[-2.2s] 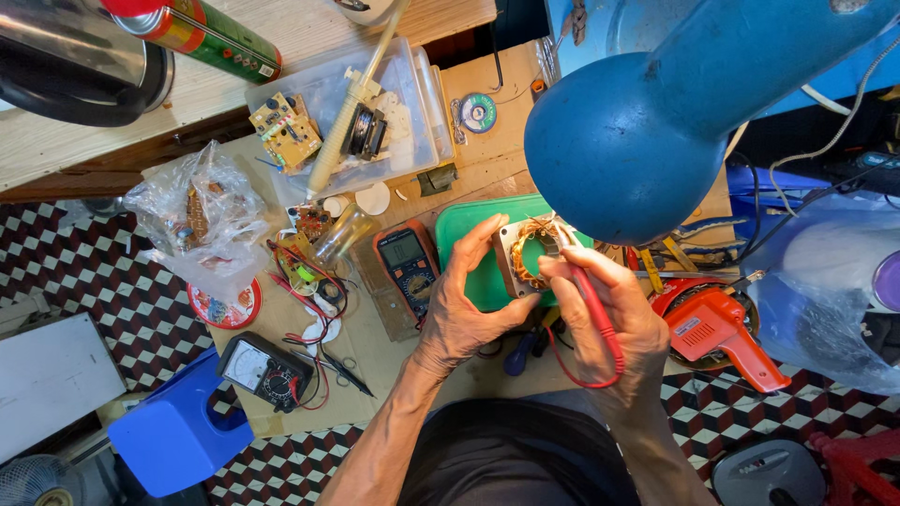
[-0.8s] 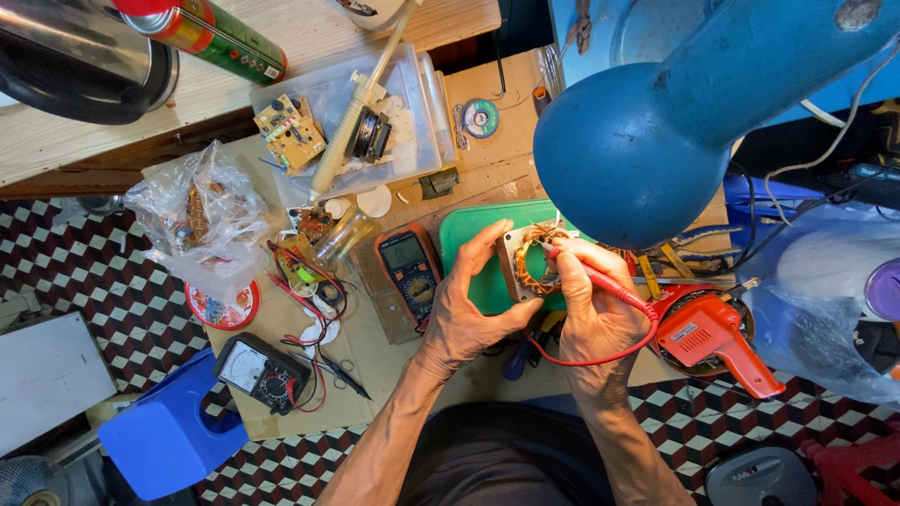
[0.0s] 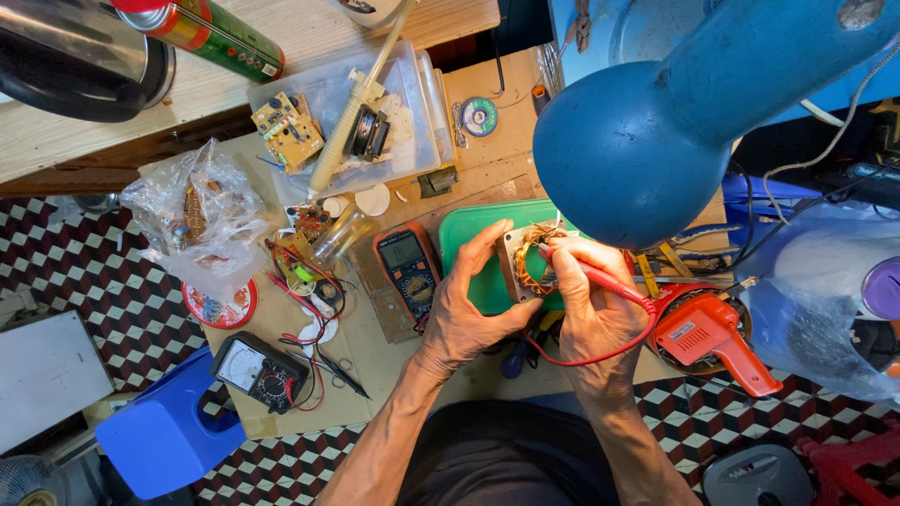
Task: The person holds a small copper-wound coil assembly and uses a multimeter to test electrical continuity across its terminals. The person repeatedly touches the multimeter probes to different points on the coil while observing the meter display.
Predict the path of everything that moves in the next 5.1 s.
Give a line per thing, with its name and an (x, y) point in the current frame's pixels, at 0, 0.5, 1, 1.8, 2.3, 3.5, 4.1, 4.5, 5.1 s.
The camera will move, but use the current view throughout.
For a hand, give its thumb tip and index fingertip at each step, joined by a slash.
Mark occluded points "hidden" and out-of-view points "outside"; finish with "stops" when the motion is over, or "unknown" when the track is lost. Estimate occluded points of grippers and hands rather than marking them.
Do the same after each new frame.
red multimeter probe: (602, 278) (605, 276) (612, 259) (607, 271) (599, 272) (602, 273) (604, 270) (595, 272) (589, 271)
right hand: (563, 261)/(560, 247) (570, 259)/(566, 242) (577, 244)/(566, 235) (569, 255)/(565, 239) (561, 259)/(560, 243) (563, 259)/(562, 243) (566, 254)/(568, 235) (554, 256)/(553, 237) (549, 255)/(550, 235)

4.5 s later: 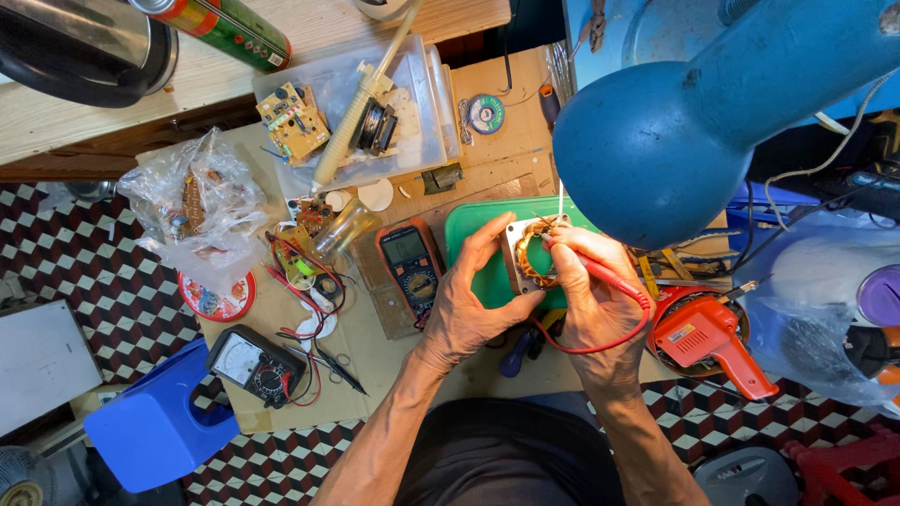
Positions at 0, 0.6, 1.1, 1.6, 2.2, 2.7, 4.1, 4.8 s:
copper-wound coil assembly: (541, 253) (540, 252) (539, 250) (541, 248) (542, 248) (545, 248) (549, 245) (555, 239)
red multimeter probe: (600, 273) (596, 272) (595, 268) (591, 267) (592, 265) (598, 269) (609, 289) (632, 297)
right hand: (560, 255)/(560, 237) (555, 254)/(557, 235) (557, 254)/(558, 233) (555, 249)/(556, 231) (557, 246)/(561, 229) (566, 250)/(569, 239) (580, 267)/(591, 251) (600, 276)/(615, 256)

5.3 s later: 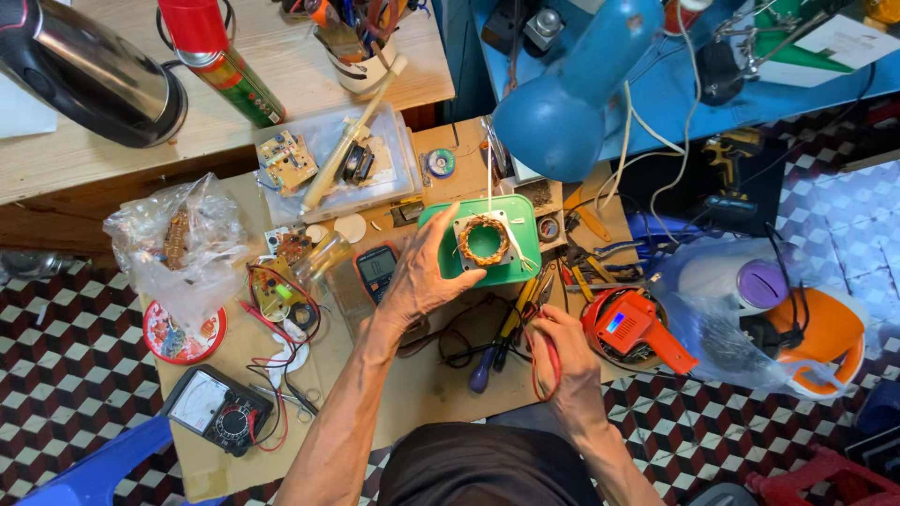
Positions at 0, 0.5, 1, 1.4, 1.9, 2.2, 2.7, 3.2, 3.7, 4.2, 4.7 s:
copper-wound coil assembly: (484, 240) (496, 214) (496, 214) (496, 221) (499, 218) (507, 219) (505, 227) stops
left hand: (480, 275)/(454, 203) (446, 304)/(458, 307) (483, 262)/(450, 245) (480, 238)/(475, 233) (482, 236)/(459, 208) (474, 225)/(474, 215) (473, 220)/(474, 217) (470, 214)/(475, 214) (476, 224)/(480, 213) (486, 226)/(483, 214) (497, 223)/(492, 211)
right hand: (537, 335)/(538, 318) (573, 259)/(564, 251) (541, 251)/(538, 241) (555, 241)/(553, 224) (502, 227)/(510, 208) (505, 222)/(509, 214) (508, 199)/(508, 191) (510, 199)/(498, 199) (518, 205)/(505, 193) (517, 228)/(523, 213) (512, 224)/(518, 209)

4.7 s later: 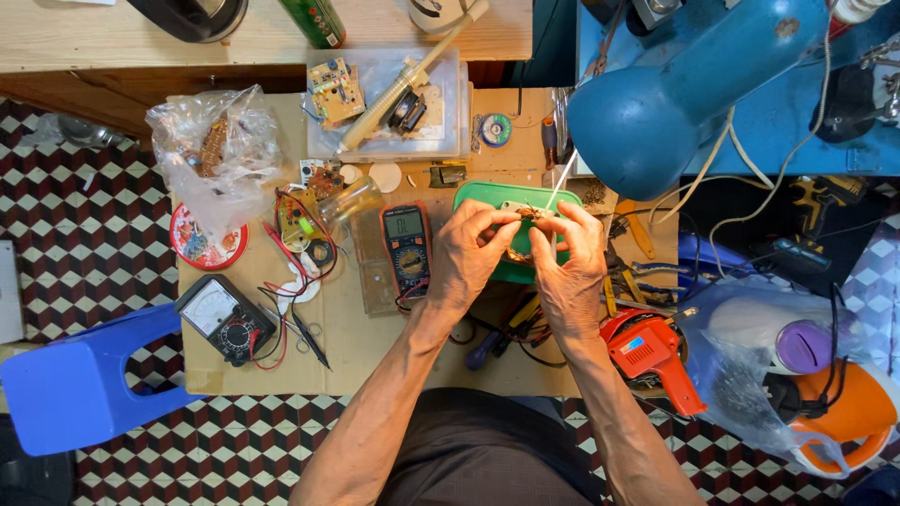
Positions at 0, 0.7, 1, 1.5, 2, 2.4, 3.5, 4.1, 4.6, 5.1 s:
black multimeter probe: hidden hidden hidden hidden hidden hidden (498, 332) (498, 332) (484, 337) (539, 360)
left hand: (517, 228)/(515, 214) (513, 227)/(507, 222) (510, 224)/(502, 222) (512, 224)/(501, 223) (513, 223)/(505, 220) (514, 225)/(508, 221) (513, 226)/(506, 223) (516, 233)/(510, 227) (436, 361)/(437, 359) (467, 339)/(465, 340)
right hand: (533, 232)/(543, 219) (528, 250)/(522, 221) (528, 250)/(524, 219) (528, 248)/(520, 216) (531, 250)/(529, 218) (551, 258)/(565, 232) (611, 325)/(616, 314) (575, 356)/(573, 347) (491, 360)/(496, 338) (525, 367)/(526, 370)

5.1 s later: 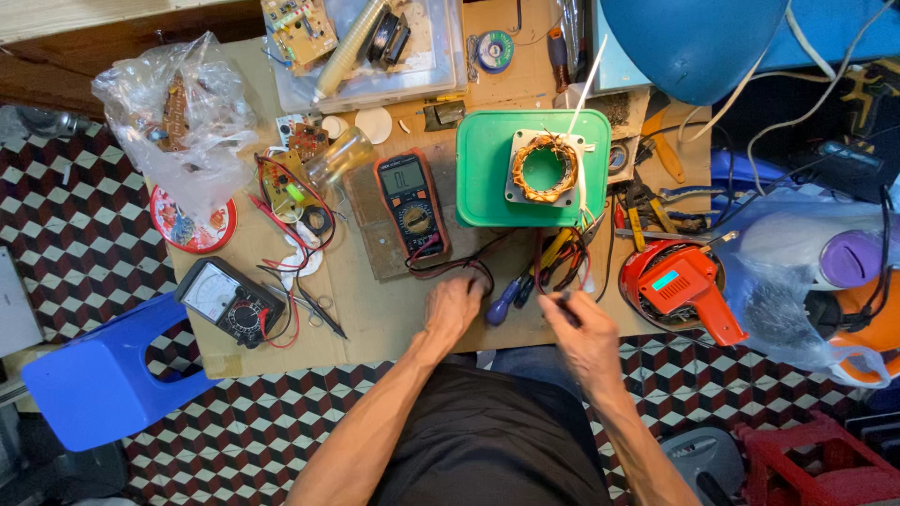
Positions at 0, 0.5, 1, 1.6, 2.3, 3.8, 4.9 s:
red multimeter probe: hidden (586, 271) (539, 305) (407, 207) (456, 205) (463, 203) (456, 188)
black multimeter probe: (565, 309) (588, 359) (528, 383) (632, 373) (680, 286) (513, 207) (560, 245)
left hand: (481, 282)/(480, 283) (597, 241)/(593, 262) (534, 325)/(533, 308) (414, 237)/(400, 189) (487, 183)/(487, 162) (498, 173)/(494, 152) (488, 161)/(492, 157)
right hand: (547, 307)/(548, 308) (602, 329)/(583, 336) (570, 330)/(557, 303) (625, 308)/(625, 272) (600, 207)/(577, 180) (539, 184)/(530, 151) (530, 195)/(540, 167)

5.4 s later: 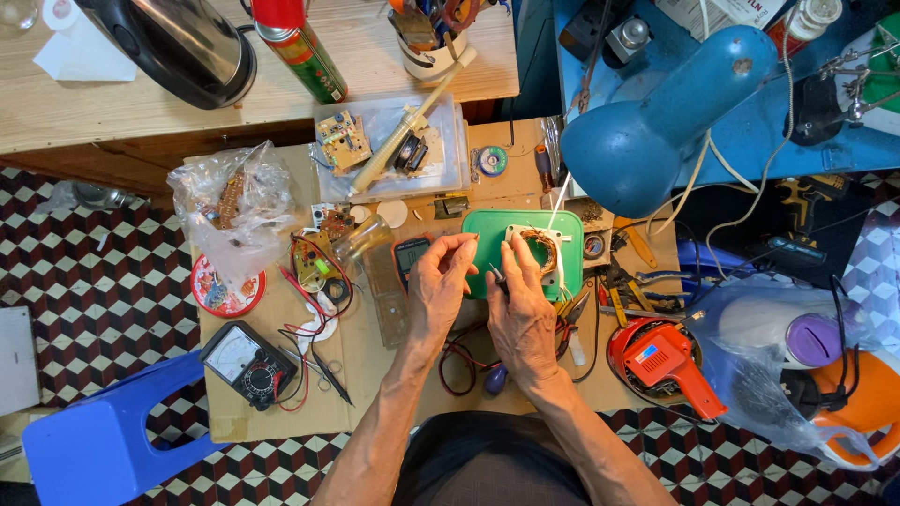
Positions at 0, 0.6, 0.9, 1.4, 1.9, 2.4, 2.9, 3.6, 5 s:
red multimeter probe: (450, 261) (456, 253) (466, 262) (468, 248) (466, 249) (466, 250) (466, 249) (467, 249) (464, 271)
black multimeter probe: (501, 282) (492, 283) (494, 284) (492, 283) (494, 283) (494, 283) (494, 282) (494, 281) (562, 234)
left hand: (471, 245)/(477, 241) (478, 237)/(485, 234) (482, 237)/(489, 241) (490, 230)/(499, 232) (490, 229)/(497, 233) (491, 230)/(502, 232) (490, 229)/(501, 232) (492, 230)/(502, 234) (482, 241)/(493, 237)
right hand: (491, 278)/(506, 241) (489, 284)/(503, 238) (491, 286)/(503, 241) (489, 285)/(499, 242) (489, 283)/(499, 242) (489, 284)/(499, 243) (489, 283)/(500, 242) (490, 285)/(500, 241) (534, 222)/(522, 223)

